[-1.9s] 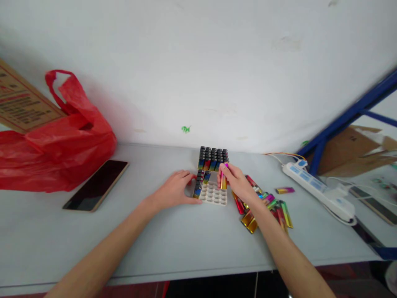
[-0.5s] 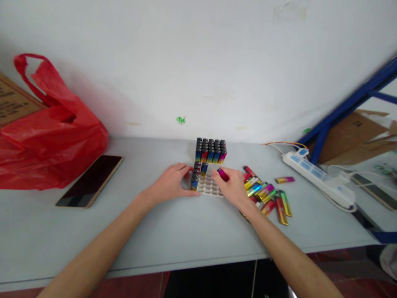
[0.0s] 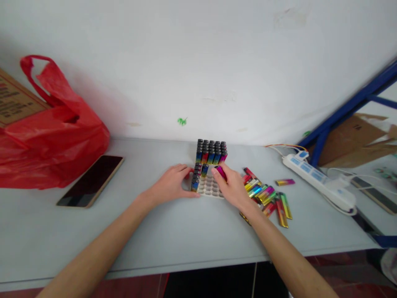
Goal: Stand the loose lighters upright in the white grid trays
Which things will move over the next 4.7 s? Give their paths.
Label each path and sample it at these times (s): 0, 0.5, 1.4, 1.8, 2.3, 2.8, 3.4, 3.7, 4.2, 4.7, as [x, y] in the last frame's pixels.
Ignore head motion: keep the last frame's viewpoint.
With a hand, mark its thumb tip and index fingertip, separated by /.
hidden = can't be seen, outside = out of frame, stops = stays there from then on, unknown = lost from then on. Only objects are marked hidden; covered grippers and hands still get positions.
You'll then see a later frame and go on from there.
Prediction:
magenta and gold lighter: [221, 173] [211, 174] [204, 171] stops
red and gold lighter: [250, 174] [250, 174] [247, 173] [246, 172] [242, 170] [231, 171] [224, 173] [226, 176] [225, 176] [214, 180]
right hand: [212, 170]/[217, 179] [211, 171]/[212, 180] [241, 165]/[244, 167] [234, 173]/[239, 169] [230, 165]/[235, 162] [218, 170]/[222, 170] [213, 168]/[217, 174] [214, 170]/[228, 186] [215, 173]/[226, 186] [213, 171]/[218, 182]

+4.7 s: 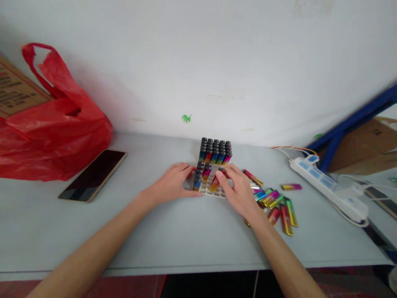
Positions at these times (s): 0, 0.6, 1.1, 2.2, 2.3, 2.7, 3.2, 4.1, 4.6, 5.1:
red and gold lighter: [216, 181] [208, 177] [211, 178] [208, 175] stops
red and gold lighter: [252, 177] [252, 177] [252, 177] hidden hidden [249, 172] [242, 168] [235, 175] [218, 183] [210, 182]
right hand: [216, 172]/[221, 184] [202, 179]/[206, 183] [201, 182]/[206, 181] [222, 172]/[225, 179] [238, 167]/[236, 170] [247, 174]/[244, 172] [232, 163]/[236, 174] [224, 169]/[232, 181] [209, 180]/[220, 192] [203, 184]/[208, 186]

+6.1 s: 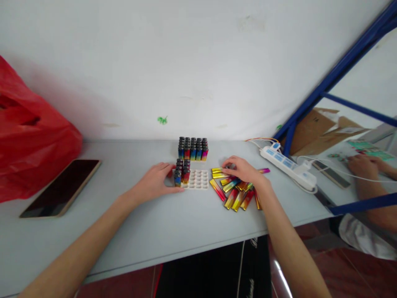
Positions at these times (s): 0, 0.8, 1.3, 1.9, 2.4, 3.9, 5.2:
silver and gold lighter: [219, 171] [219, 149] [206, 161] [206, 168] [203, 169] [180, 183] [180, 183]
silver and gold lighter: [220, 175] [220, 175] hidden hidden hidden [219, 174] [211, 160]
right hand: [222, 170]/[223, 169] [223, 137]/[222, 142] [200, 156]/[203, 165] [197, 165]/[207, 175] [193, 166]/[203, 175] [216, 169]/[215, 171] [204, 155]/[208, 167]

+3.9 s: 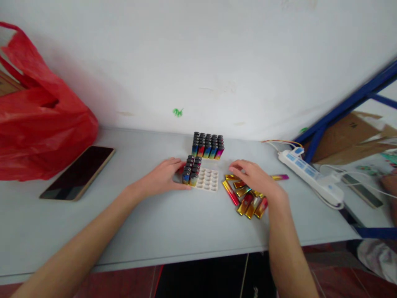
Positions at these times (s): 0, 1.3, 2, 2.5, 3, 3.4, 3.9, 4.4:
silver and gold lighter: [233, 176] [227, 160] [226, 168] [223, 165] [209, 169] [205, 170] stops
red and gold lighter: [231, 193] [231, 193] [231, 193] [231, 193] [231, 193] [231, 193] [231, 193] [223, 180]
right hand: [230, 171]/[229, 172] [221, 155]/[223, 167] [215, 161]/[226, 176] [214, 164]/[217, 171] [207, 166]/[210, 175] [203, 171]/[206, 169] [242, 202]/[247, 182] [231, 187]/[238, 167]

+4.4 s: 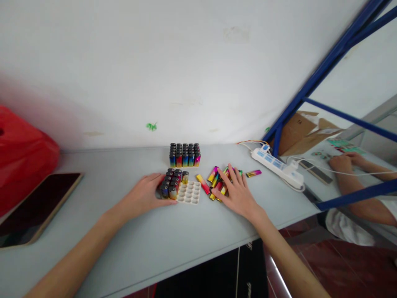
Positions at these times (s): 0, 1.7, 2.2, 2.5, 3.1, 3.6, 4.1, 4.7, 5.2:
magenta and gold lighter: [254, 174] [222, 152] [202, 170] [199, 171] [197, 167] [190, 177] [183, 181] stops
magenta and gold lighter: [213, 174] [198, 163] stops
right hand: [213, 190]/[218, 170] [213, 148]/[218, 161] [194, 168]/[201, 178] [187, 169]/[199, 179] [190, 168]/[192, 172] [183, 178]/[192, 185] [179, 185]/[193, 189] [213, 165]/[216, 161] [205, 177]/[208, 161]

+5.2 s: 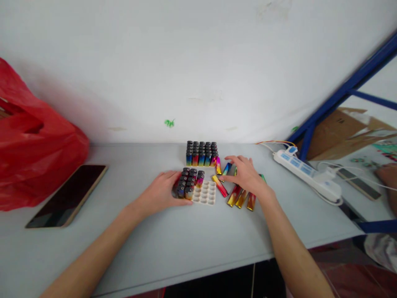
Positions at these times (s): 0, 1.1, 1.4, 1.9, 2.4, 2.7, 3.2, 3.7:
blue and gold lighter: [226, 171] [227, 166] [216, 179] [215, 175] [214, 172] [209, 178] [203, 186] [199, 183]
right hand: [220, 177]/[224, 160] [226, 153]/[226, 175] [209, 166]/[216, 185] unknown

